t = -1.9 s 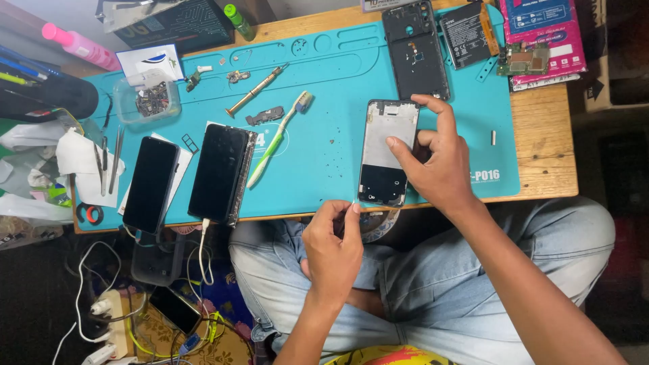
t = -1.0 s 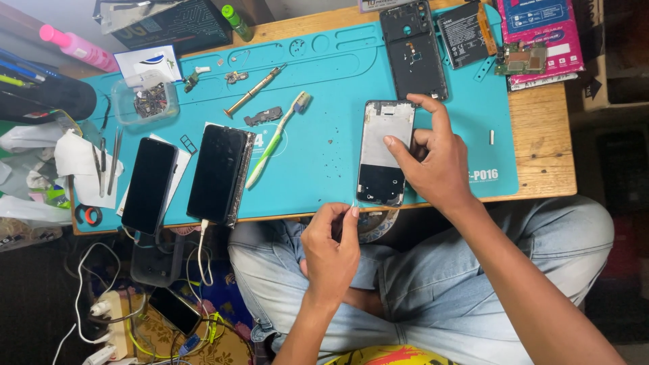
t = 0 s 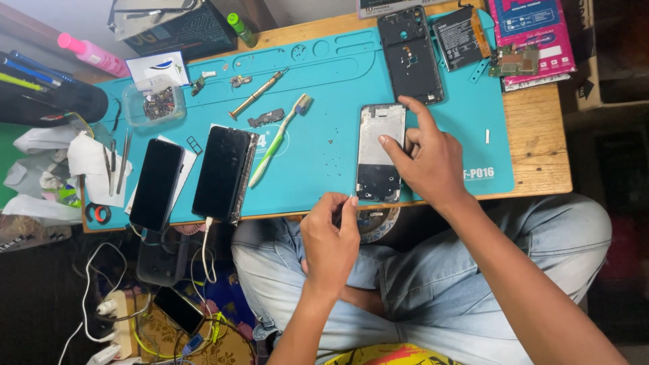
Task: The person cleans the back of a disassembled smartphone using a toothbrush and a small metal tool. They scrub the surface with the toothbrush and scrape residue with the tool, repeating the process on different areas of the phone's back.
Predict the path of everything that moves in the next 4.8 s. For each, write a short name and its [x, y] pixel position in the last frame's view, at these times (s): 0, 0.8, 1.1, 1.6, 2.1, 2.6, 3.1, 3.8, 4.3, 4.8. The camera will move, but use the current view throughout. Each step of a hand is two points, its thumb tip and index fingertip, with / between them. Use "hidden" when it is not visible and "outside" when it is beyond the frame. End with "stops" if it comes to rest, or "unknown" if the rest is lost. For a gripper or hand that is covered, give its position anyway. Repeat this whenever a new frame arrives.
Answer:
silver and black phone frame: [380, 152] [380, 151] [380, 151] [379, 151] [381, 154] [393, 150] [399, 165] [408, 152] [439, 124] [428, 132]
green and white toothbrush: [278, 140] [278, 140] [278, 140] [278, 136] [308, 142] [333, 149] [346, 163] [344, 179] [350, 214] [350, 213]
curved metal tweezers: [340, 213] [339, 202] [310, 200] [289, 168] [287, 178] [284, 187] stops
left hand: [351, 198]/[352, 206] [345, 192]/[349, 196] [314, 188]/[322, 199] [296, 165]/[286, 151] [294, 155]/[297, 138] [326, 168]/[328, 150] [335, 191]/[342, 162] [335, 203]/[345, 173] [345, 233]/[350, 205] [336, 235]/[348, 206]
right hand: [384, 138]/[399, 99] [383, 139]/[403, 99] [382, 138]/[401, 98] [382, 139]/[398, 99] [385, 138]/[401, 91] [404, 131]/[409, 90] [406, 143]/[417, 111] [426, 133]/[444, 99] [460, 99]/[497, 66] [449, 107]/[478, 75]

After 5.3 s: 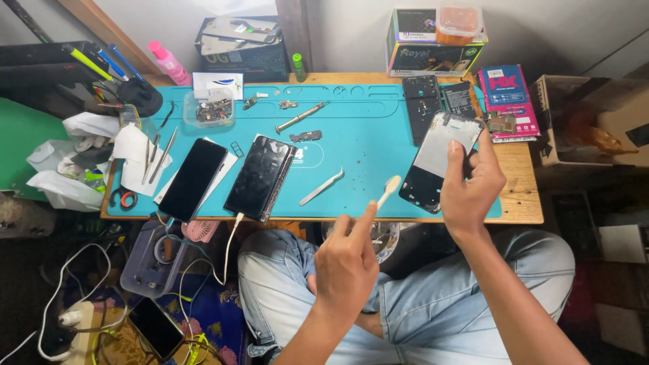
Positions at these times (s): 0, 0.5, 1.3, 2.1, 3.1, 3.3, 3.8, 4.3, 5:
silver and black phone frame: [440, 162] [446, 160] [413, 190] [454, 168] [423, 191] [428, 179] [396, 177] [391, 236] [441, 189]
green and white toothbrush: [373, 212] [382, 219] [375, 191] [354, 222] [309, 168] [310, 176] stops
curved metal tweezers: [322, 188] [322, 188] [322, 188] [322, 188] [330, 179] [330, 175] [335, 176] [329, 184] [319, 207]
left hand: [358, 232]/[373, 205] [365, 235]/[382, 211] [363, 211]/[377, 187] [345, 241]/[358, 213] [331, 186]/[326, 187] [330, 180]/[329, 178] [348, 175]/[352, 182] [352, 183]/[350, 187] [327, 206]/[318, 191]
right hand: [457, 142]/[477, 119] [461, 139]/[481, 117] [414, 164]/[423, 138] [475, 145]/[468, 144] [432, 168]/[434, 153] [451, 164]/[454, 164] [432, 178]/[430, 173] [400, 201]/[360, 225] [465, 174]/[432, 171]

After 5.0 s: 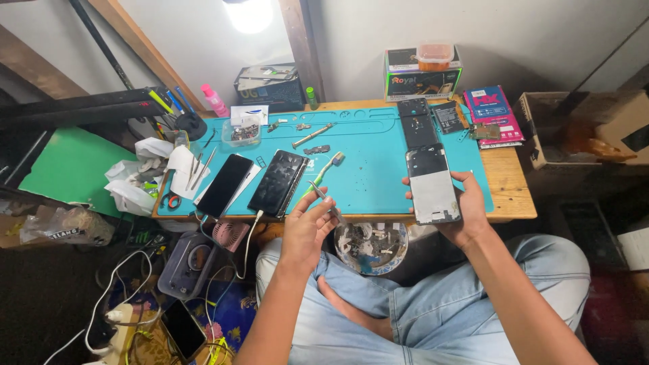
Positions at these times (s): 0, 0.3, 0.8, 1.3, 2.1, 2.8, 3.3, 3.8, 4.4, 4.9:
silver and black phone frame: [432, 185] [438, 184] [415, 165] [407, 180] [405, 177] [403, 173] [402, 172] [400, 174] [402, 170] [405, 171]
curved metal tweezers: [326, 203] [345, 213] [382, 180] [404, 154] [400, 164] [408, 174] [402, 170] [391, 162] [407, 176] [389, 177]
left hand: [332, 198]/[325, 190] [349, 212]/[340, 205] [389, 179]/[384, 185] [413, 155]/[407, 158] [411, 169]/[404, 168] [416, 178]/[410, 178] [410, 176]/[405, 175] [399, 162]/[394, 167] [414, 180]/[408, 181] [390, 180]/[406, 183]
right hand: [450, 169]/[423, 171] [455, 165]/[432, 166] [426, 143]/[392, 134] [417, 162]/[406, 170] [408, 149]/[398, 154] [405, 143]/[394, 141] [396, 147]/[389, 139] [403, 149]/[394, 141] [406, 146]/[393, 136] [415, 148]/[392, 137]

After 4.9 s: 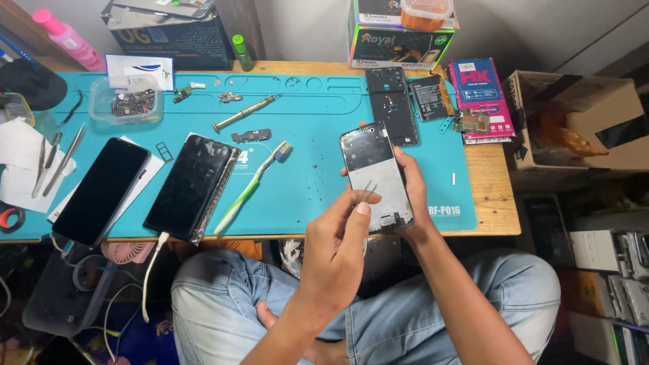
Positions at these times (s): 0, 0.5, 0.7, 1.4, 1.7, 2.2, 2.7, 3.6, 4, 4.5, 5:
curved metal tweezers: [360, 201] [374, 233] [376, 236] [378, 237] [379, 238] [383, 238] [384, 233] [378, 238] [371, 222] [372, 220] [379, 220]
left hand: [361, 207]/[381, 207] [386, 229]/[390, 231] [390, 228]/[389, 232] [393, 228]/[391, 239] [395, 228]/[393, 241] [392, 229]/[385, 240] [390, 231]/[392, 215] [388, 232]/[390, 219] [388, 223]/[387, 224] [382, 222]/[384, 224] [381, 223]/[383, 221]
right hand: [393, 147]/[361, 125] [397, 145]/[363, 125] [397, 148]/[362, 129] [397, 147]/[369, 122] [397, 147]/[369, 123] [401, 149]/[378, 122] [412, 153]/[393, 129] [411, 155]/[401, 122] [409, 159]/[392, 129] [404, 160]/[386, 126] [401, 161]/[385, 127]

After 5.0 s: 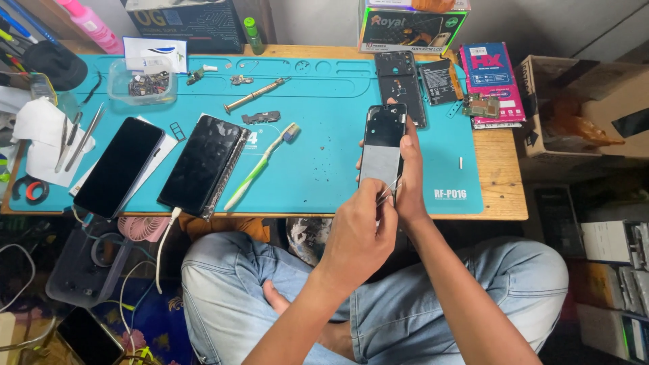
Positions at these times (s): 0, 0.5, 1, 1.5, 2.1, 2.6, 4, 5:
curved metal tweezers: [382, 199] [388, 190] [377, 198] [340, 175] [303, 220] hidden [390, 162] [390, 172]
left hand: [385, 202]/[387, 200] [384, 199]/[387, 190] [394, 205]/[392, 199] [346, 177]/[349, 174] [306, 216]/[315, 221] [286, 306]/[324, 323] [392, 156]/[397, 157] [391, 172]/[397, 171]
right hand: [406, 141]/[391, 108] [401, 137]/[382, 106] [407, 137]/[388, 105] [409, 132]/[390, 102] [413, 136]/[396, 105] [416, 132]/[399, 103] [392, 144]/[376, 157] [398, 141]/[382, 150]

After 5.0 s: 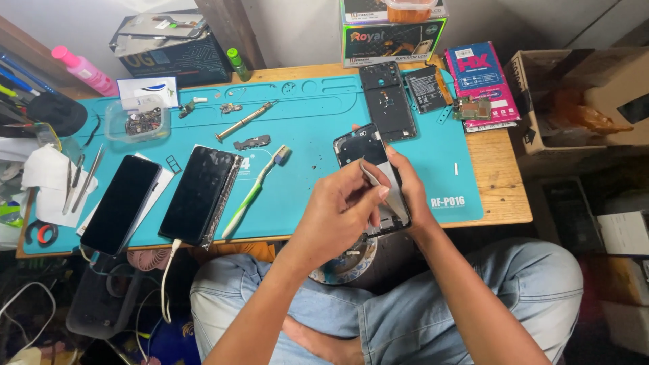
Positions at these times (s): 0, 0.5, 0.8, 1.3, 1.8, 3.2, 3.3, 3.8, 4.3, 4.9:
silver and black phone frame: [373, 179] [377, 179] [375, 179] [376, 182] [376, 183] [371, 183] [372, 185] [374, 188] [385, 171] [369, 240]
curved metal tweezers: [381, 190] [370, 179] [375, 189] [364, 171] [359, 164] [333, 167] [329, 155] [335, 137] [322, 213] [319, 206]
left hand: [382, 190]/[388, 188] [369, 176]/[375, 173] [374, 185]/[380, 183] [360, 166]/[365, 167] [353, 159]/[360, 160] [336, 167]/[339, 161] [326, 153]/[332, 149] [334, 133]/[339, 132] [315, 210]/[329, 210] [318, 194]/[330, 201]
right hand: [394, 153]/[379, 162] [392, 152]/[378, 157] [391, 151]/[375, 154] [393, 163]/[379, 158] [385, 152]/[365, 154] [381, 145]/[346, 139] [377, 145]/[350, 141] [381, 156]/[359, 152] [416, 156]/[412, 119] [385, 189]/[342, 217]

